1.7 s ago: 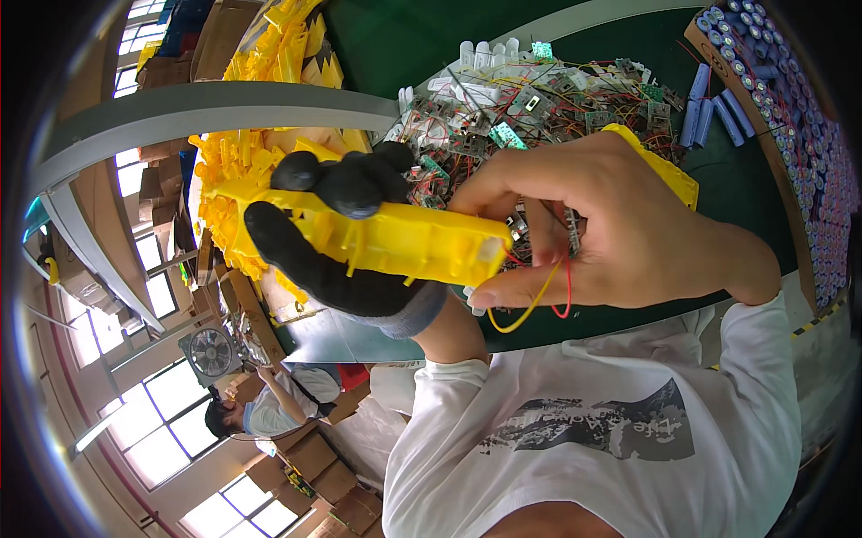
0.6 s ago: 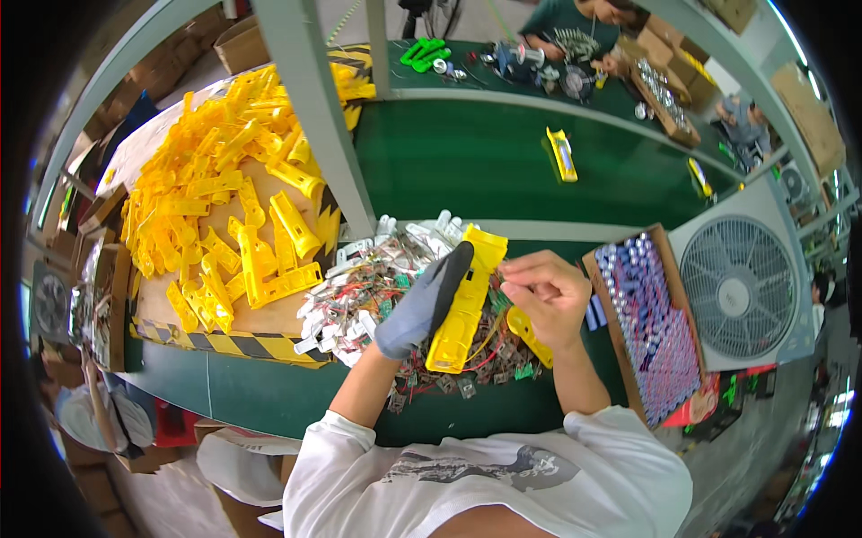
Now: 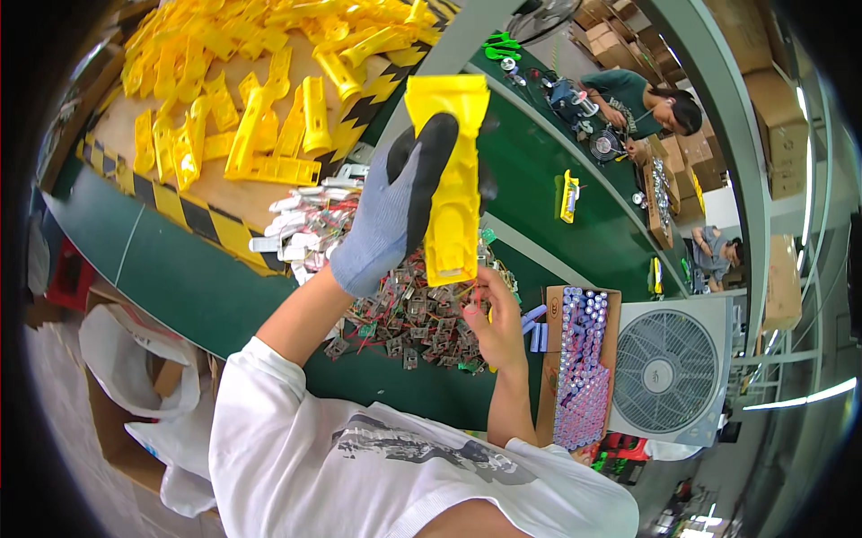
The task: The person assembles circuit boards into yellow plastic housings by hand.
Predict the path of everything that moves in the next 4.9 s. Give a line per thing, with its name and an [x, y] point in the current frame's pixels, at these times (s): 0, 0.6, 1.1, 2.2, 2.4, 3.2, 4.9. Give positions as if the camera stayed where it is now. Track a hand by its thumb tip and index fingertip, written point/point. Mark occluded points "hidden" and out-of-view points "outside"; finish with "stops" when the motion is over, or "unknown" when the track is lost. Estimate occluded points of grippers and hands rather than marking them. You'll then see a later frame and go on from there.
yellow plastic housing: [453, 182] [396, 141] [381, 156] [460, 251] [458, 248] [462, 248] [473, 264]
green circuit board with wires: [478, 296] [443, 290] [511, 256] [488, 232] [485, 225] [482, 226] hidden
left hand: [444, 118]/[479, 128] [360, 92]/[400, 81] [361, 137]/[364, 124] [469, 211]/[469, 208] [464, 223]/[463, 210] [470, 216]/[472, 208] [509, 218]/[502, 163]
right hand: [468, 298]/[464, 279] [434, 313]/[452, 286] [503, 276]/[518, 253] [508, 245]/[511, 239] [518, 239]/[513, 245] [504, 230]/[499, 246] [394, 447]/[395, 434]

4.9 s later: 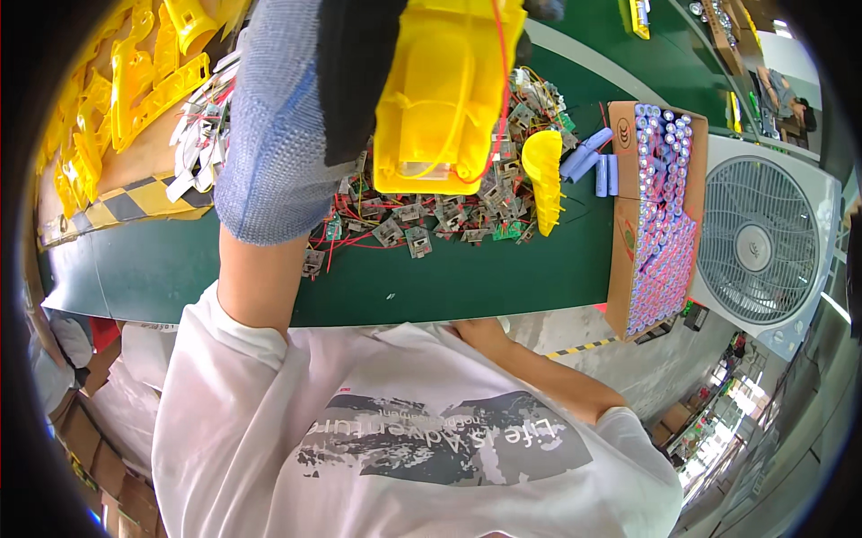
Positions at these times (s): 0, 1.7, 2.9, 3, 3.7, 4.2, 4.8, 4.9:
yellow plastic housing: [444, 67] [156, 72] [462, 266] [461, 267] [446, 263] [440, 254] [421, 256] [426, 254]
purple battery cell with wires: [602, 176] [602, 176] [602, 176] [602, 176] [602, 176] [592, 149] [452, 259] [454, 267]
right hand: [442, 330]/[441, 312] [380, 338]/[387, 333] [460, 289]/[488, 264] [458, 290]/[486, 262] [477, 291]/[492, 257] [576, 170]/[591, 166] [455, 275]/[463, 262] [461, 278]/[470, 268]

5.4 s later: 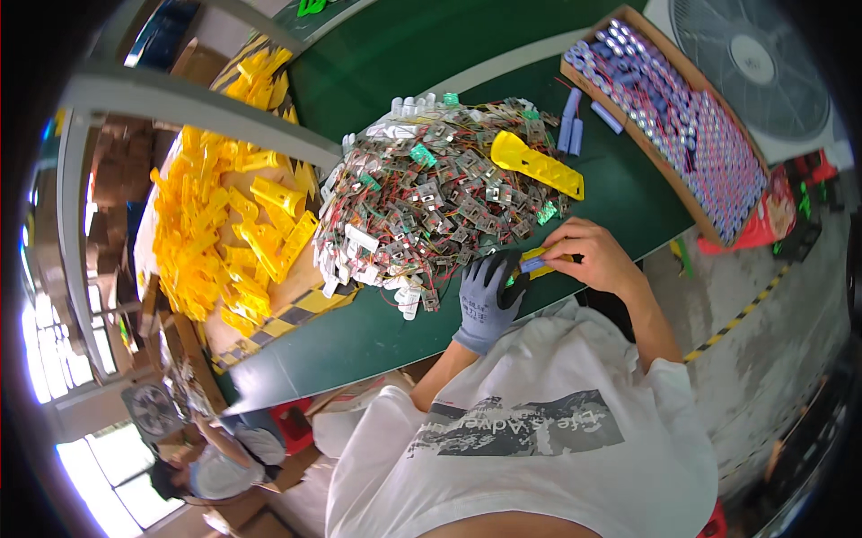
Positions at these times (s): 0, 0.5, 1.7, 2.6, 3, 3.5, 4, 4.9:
yellow plastic housing: [531, 266] [541, 260] [544, 263] [549, 263] [542, 265] [543, 266] [545, 263] [545, 260]
purple battery cell with wires: [535, 265] [547, 259] [548, 262] [555, 262] [544, 264] stops
small white plastic piece: hidden hidden [429, 89] [454, 53] [627, 253] [593, 271] stops
left hand: [518, 280]/[511, 257] [533, 280]/[526, 260] [534, 273]/[528, 260] [537, 278]/[533, 264] [529, 281]/[525, 265] [533, 280]/[525, 263] [534, 284]/[527, 260] [540, 282]/[529, 259]
right hand: [553, 264]/[552, 258] [435, 89]/[446, 79] [429, 87]/[455, 86] [454, 49]/[461, 44] [625, 253]/[627, 250] [585, 261]/[588, 256] [589, 258]/[587, 253] [592, 267]/[584, 251]

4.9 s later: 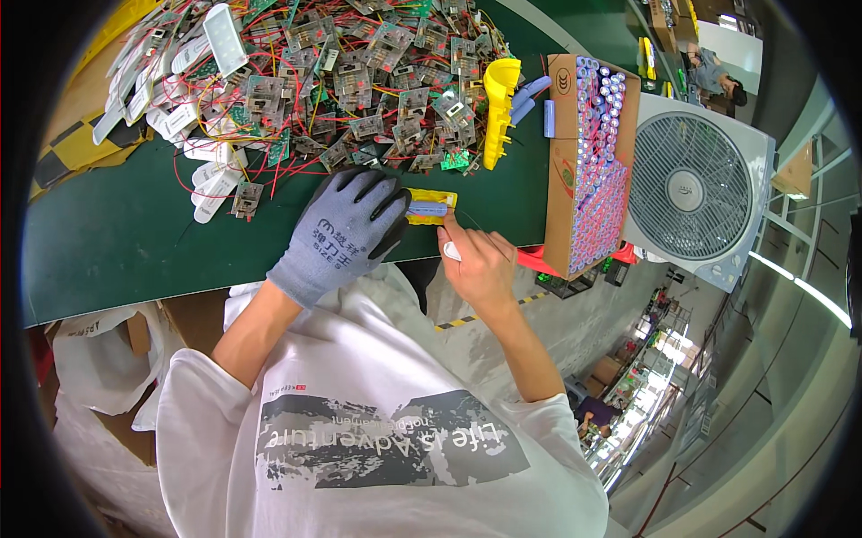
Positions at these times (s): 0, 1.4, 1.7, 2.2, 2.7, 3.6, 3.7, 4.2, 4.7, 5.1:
yellow plastic housing: [420, 206] [343, 203] [336, 231] [371, 229] [380, 238] [389, 239] [389, 238] [384, 229] stops
green circuit board with wires: hidden [348, 189] [333, 212] [373, 214] [392, 217] [401, 218] [400, 216] [394, 214] stops
purple battery cell with wires: [427, 208] [369, 241] [346, 267] [377, 266] [375, 271] [388, 277] [387, 274] [385, 268] [379, 271] [377, 274]
small white plastic piece: [450, 245] hidden [412, 278] [415, 245] [410, 229] [408, 220] [407, 217] [402, 213] [402, 220] hidden
left hand: [397, 228]/[402, 196] [373, 250]/[322, 181] [344, 266]/[317, 182] [370, 253]/[374, 193] [382, 219]/[396, 197] [384, 221]/[397, 204] [387, 221]/[394, 205] [373, 226]/[390, 199] [375, 226]/[393, 205] [370, 234]/[388, 207]
right hand: [446, 233]/[449, 214] [364, 282]/[393, 241] [407, 287]/[406, 257] [416, 251]/[404, 242] [399, 234]/[397, 230] [407, 238]/[408, 206] [403, 236]/[404, 205] [406, 230]/[405, 202] [400, 238]/[402, 212] [405, 241]/[412, 212]

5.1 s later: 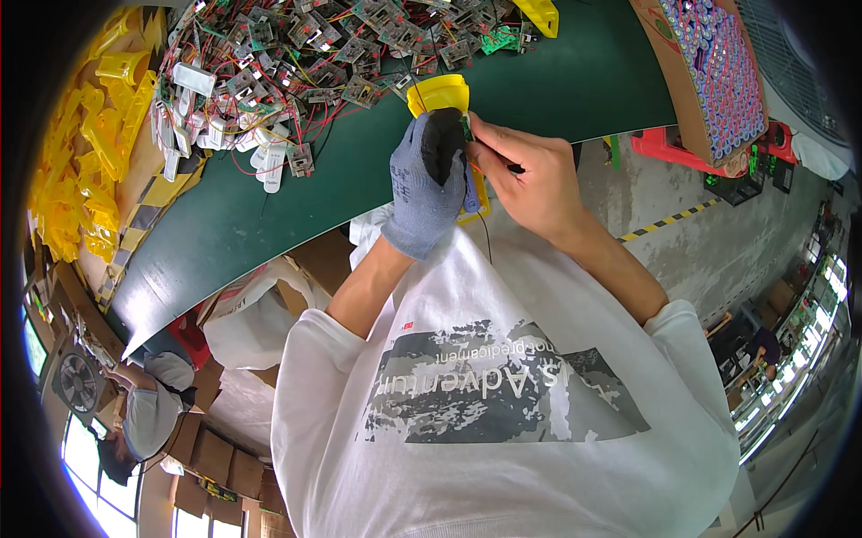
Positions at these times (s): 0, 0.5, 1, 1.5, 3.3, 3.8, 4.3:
yellow plastic housing: [462, 145] [448, 144] [454, 134] outside hidden hidden hidden
green circuit board with wires: [465, 128] [443, 119] [443, 111] outside hidden hidden hidden
purple battery cell with wires: [470, 190] [459, 177] [459, 165] outside hidden hidden hidden
left hand: [451, 150]/[455, 117] [430, 126]/[374, 79] [431, 128]/[411, 88] unknown
right hand: [482, 146]/[474, 113] [469, 137]/[462, 98] [479, 132]/[462, 94] [546, 111]/[521, 93] unknown

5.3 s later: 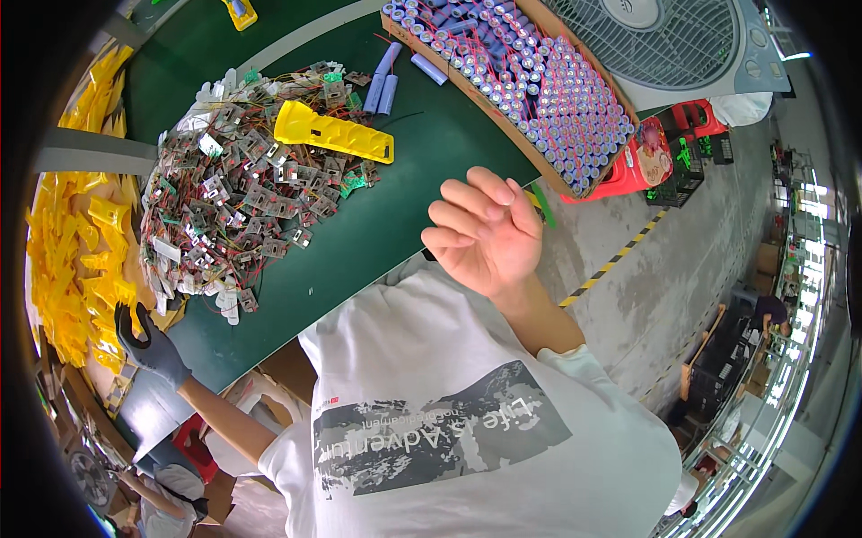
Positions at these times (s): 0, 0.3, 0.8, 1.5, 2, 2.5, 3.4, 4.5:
yellow plastic housing: [129, 307] [160, 305] [326, 270] [322, 257] [313, 262] [317, 264] [335, 320] [243, 329]
purple battery cell with wires: [388, 94] [388, 94] [388, 94] [388, 94] [388, 94] [388, 94] [388, 94] [416, 160]
left hand: [137, 308]/[123, 307] [174, 314]/[157, 310] [325, 299]/[322, 278] [327, 287]/[318, 268] [307, 296]/[274, 276] [307, 298]/[272, 279] [332, 335]/[336, 293] [273, 315]/[239, 315]
right hand: [508, 179]/[510, 206] [603, 516]/[562, 504] outside outside outside outside [368, 46]/[377, 36] [439, 113]/[431, 128]

